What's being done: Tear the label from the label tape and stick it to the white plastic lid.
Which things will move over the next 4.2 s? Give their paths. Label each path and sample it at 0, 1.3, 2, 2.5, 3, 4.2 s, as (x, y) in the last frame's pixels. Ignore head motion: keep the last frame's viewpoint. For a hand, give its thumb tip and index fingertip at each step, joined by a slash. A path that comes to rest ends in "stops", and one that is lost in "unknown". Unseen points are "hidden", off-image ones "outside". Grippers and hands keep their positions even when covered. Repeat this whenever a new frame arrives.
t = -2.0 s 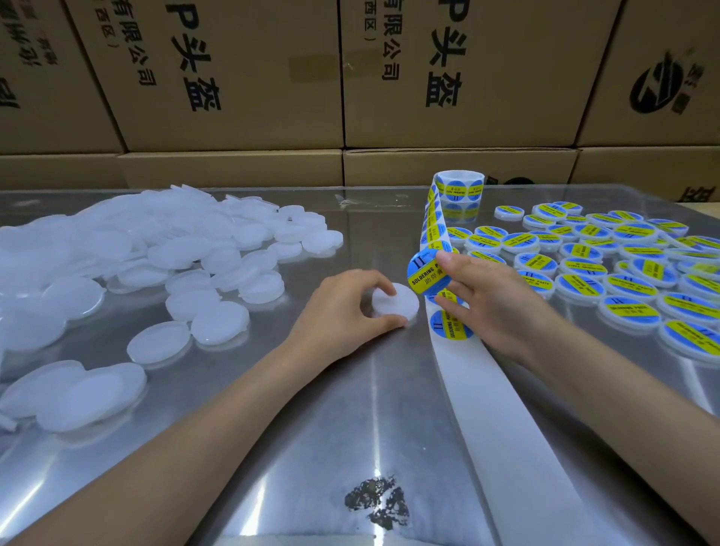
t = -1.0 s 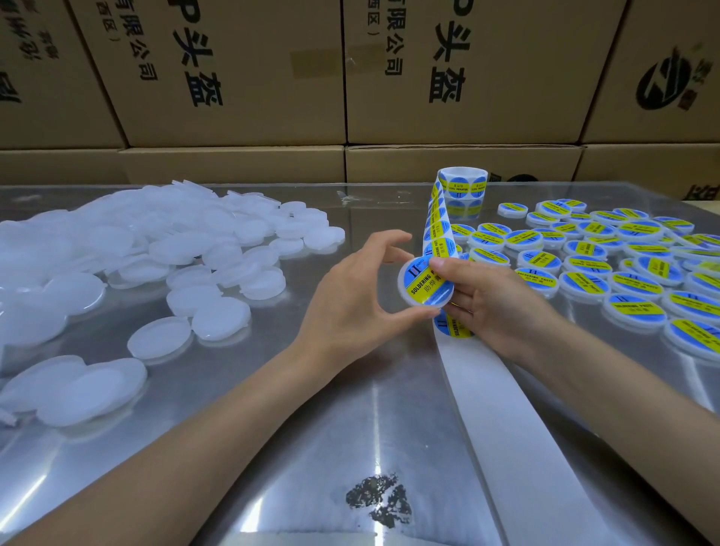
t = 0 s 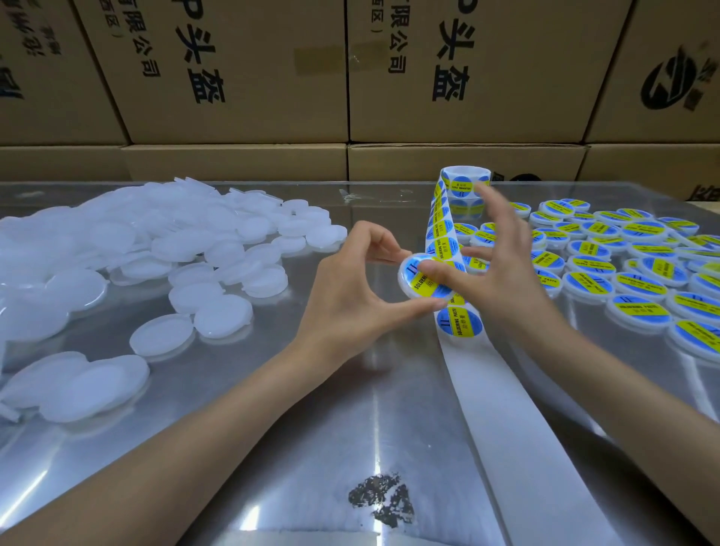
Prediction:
white plastic lid: (426, 278) (439, 275) (479, 294) (501, 285) (526, 275) (526, 275)
round blue and yellow label: (428, 277) (439, 273) (479, 292) (501, 282) (526, 271) (526, 271)
round blue and yellow label: (459, 321) (459, 321) (459, 321) (459, 321) (438, 305) (472, 309)
roll of label tape: (459, 323) (459, 323) (459, 323) (459, 323) (444, 322) (428, 323)
left hand: (449, 301)/(396, 252) (435, 308)/(455, 302) (345, 284)/(313, 285) (360, 285)/(354, 259) (393, 300)/(387, 266) (432, 348)/(425, 303)
right hand: (419, 263)/(456, 199) (444, 242)/(440, 299) (478, 259)/(480, 263) (479, 273)/(491, 278) (423, 317)/(420, 278) (447, 238)/(423, 273)

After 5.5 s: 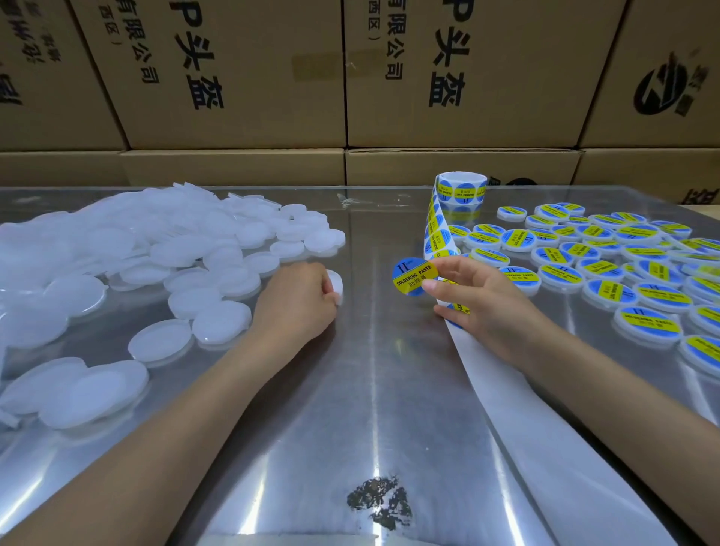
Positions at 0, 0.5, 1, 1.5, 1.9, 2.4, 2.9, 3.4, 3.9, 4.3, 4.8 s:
white plastic lid: (332, 284) (340, 260) (409, 280) (418, 280) (420, 280) (415, 282) (417, 276) (431, 288) (415, 271) (421, 296) (469, 273)
round blue and yellow label: (414, 276) (417, 273) (419, 277) (419, 279) (420, 279) (416, 282) (418, 276) (431, 288) (415, 270) (420, 295) (469, 272)
left hand: (328, 289)/(330, 301) (344, 260)/(341, 274) (388, 264)/(411, 269) (394, 263)/(419, 272) (397, 262)/(422, 272) (412, 279)/(414, 279) (414, 276)/(416, 273) (424, 255)/(449, 271) (398, 249)/(422, 271) (417, 255)/(427, 291) (383, 258)/(388, 290)
right hand: (417, 283)/(421, 269) (433, 272)/(422, 265) (437, 261)/(417, 260) (433, 261)/(417, 261) (430, 263)/(418, 262) (426, 266)/(418, 268) (423, 256)/(464, 188) (437, 243)/(451, 312) (414, 261)/(429, 322) (423, 253)/(445, 313) (481, 238)/(485, 280)

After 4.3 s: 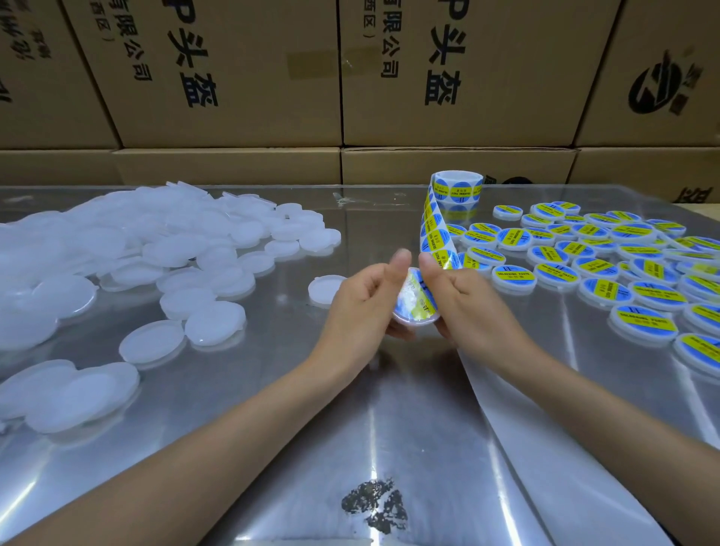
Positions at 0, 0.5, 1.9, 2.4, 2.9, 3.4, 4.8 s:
white plastic lid: (416, 296) (466, 272) (474, 264) stops
white plastic lid: (328, 289) (328, 289) (361, 315) (375, 323) (375, 323) (360, 318) (413, 290)
round blue and yellow label: (416, 295) (466, 271) (474, 262) stops
round blue and yellow label: (465, 314) (465, 314) (436, 315) (428, 308) (429, 323) (435, 255) (415, 289)
roll of label tape: (480, 360) (480, 360) (443, 333) (440, 336) (438, 340) (471, 338) (471, 338)
left hand: (412, 254)/(423, 290) (378, 258)/(384, 290) (358, 263)/(355, 292) (416, 327)/(411, 280) (428, 338)/(421, 306) (392, 332)/(363, 287) (428, 320)/(410, 238)
right hand: (419, 252)/(441, 312) (477, 237)/(481, 279) (431, 319)/(422, 283) (422, 315)/(414, 289) (404, 291)/(416, 306) (441, 250)/(444, 255) (422, 273)/(409, 272)

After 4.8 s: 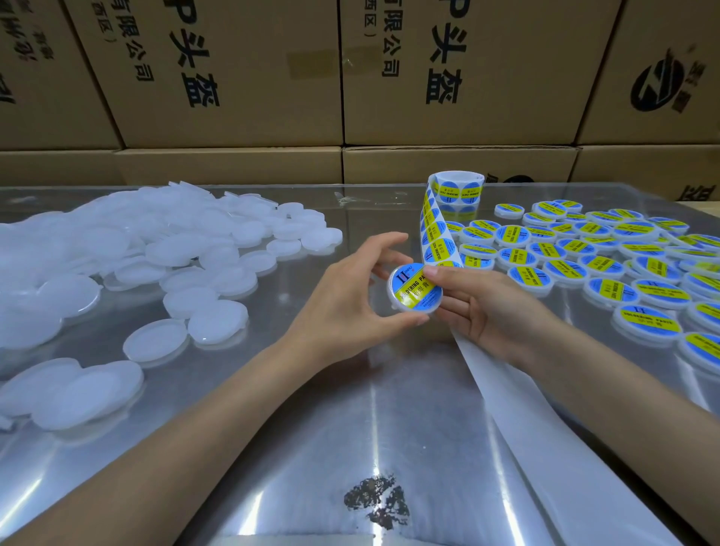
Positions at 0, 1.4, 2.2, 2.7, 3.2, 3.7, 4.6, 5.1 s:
white plastic lid: (414, 288) (428, 284) (431, 286) (466, 270) (497, 289) hidden hidden (493, 279)
white plastic lid: (217, 321) (217, 321) (217, 321) (209, 321) (310, 297) (329, 308) stops
round blue and yellow label: (416, 287) (429, 283) (431, 285) (467, 269) (497, 287) hidden hidden (493, 275)
round blue and yellow label: (467, 303) (467, 303) (467, 303) (467, 303) (467, 303) (451, 299) (450, 302) (425, 300)
roll of label tape: (476, 347) (476, 347) (476, 347) (476, 347) (476, 347) (478, 333) (461, 333) (448, 330)
left hand: (430, 318)/(411, 236) (444, 313)/(423, 236) (432, 292)/(442, 273) (331, 294)/(288, 274) (395, 311)/(383, 282) (475, 371)/(470, 326) (451, 349)/(440, 337) (443, 334)/(427, 338)
right hand: (423, 271)/(410, 270) (410, 257)/(425, 316) (429, 263)/(418, 293) (489, 253)/(486, 284) (530, 274)/(529, 285) (460, 273)/(450, 279) (455, 282)/(456, 254) (487, 273)/(506, 278)

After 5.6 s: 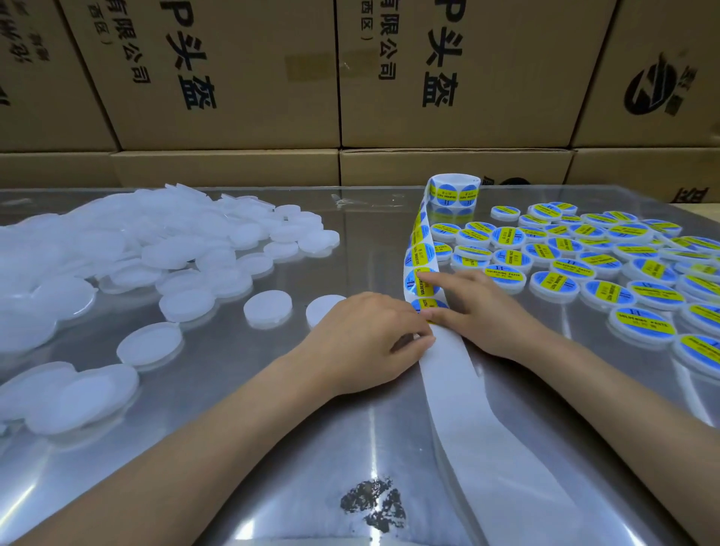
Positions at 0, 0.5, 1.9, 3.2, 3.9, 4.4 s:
white plastic lid: (326, 312) (326, 312) (326, 312) (410, 285) (413, 286) (420, 283)
round blue and yellow label: (428, 306) (423, 320) (431, 255) (415, 283) (415, 284) (421, 281)
roll of label tape: (441, 335) (433, 341) (445, 326) (471, 342) stops
left hand: (427, 332)/(422, 338) (418, 323)/(413, 278) (422, 313)/(418, 280) (418, 313)/(404, 232) (427, 309)/(402, 226) (428, 308)/(413, 229)
right hand: (419, 309)/(416, 268) (415, 334)/(405, 280) (445, 243)/(442, 256) (428, 264)/(421, 267) (422, 268)/(425, 271) (394, 286)/(402, 290)

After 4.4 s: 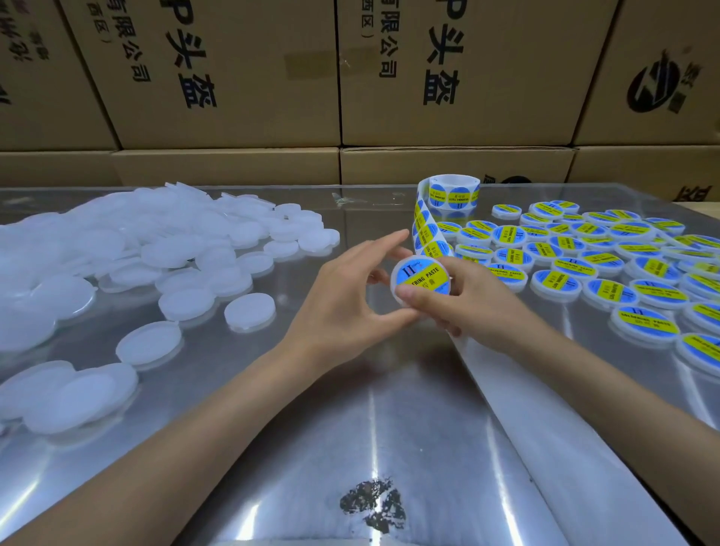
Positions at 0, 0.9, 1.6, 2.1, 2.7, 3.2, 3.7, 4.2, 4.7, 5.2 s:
white plastic lid: (420, 281) (425, 273) (498, 296) hidden hidden (486, 295) (486, 295) (486, 295) (486, 295) hidden
white plastic lid: (250, 312) (250, 312) (250, 312) (261, 307) (280, 297) (352, 302) (357, 304) (363, 305) (370, 307) (380, 284)
round blue and yellow label: (421, 279) (427, 270) (498, 294) hidden hidden (486, 293) (486, 293) (486, 293) (486, 293) hidden
round blue and yellow label: (450, 309) (450, 309) (450, 309) (450, 309) (445, 307) (432, 308) (411, 318) (411, 309) (453, 268) (413, 270)
roll of label tape: (475, 347) (475, 347) (475, 347) (462, 333) (462, 334) (444, 336) (421, 342) (421, 341) (449, 329) (449, 329)
left hand: (428, 307)/(413, 228) (400, 300)/(433, 315) (377, 303)/(387, 292) (374, 306)/(337, 286) (381, 308)/(351, 287) (386, 307)/(373, 272) (417, 330)/(411, 295) (418, 328)/(407, 301) (408, 305)/(397, 271) (404, 307)/(382, 261)
right hand: (394, 285)/(402, 289) (436, 245)/(447, 292) (508, 267)/(531, 289) (448, 289)/(439, 290) (443, 303)/(421, 290) (423, 311)/(412, 280) (408, 316)/(394, 289) (405, 313)/(403, 288) (463, 221)/(439, 260) (427, 261)/(418, 264)

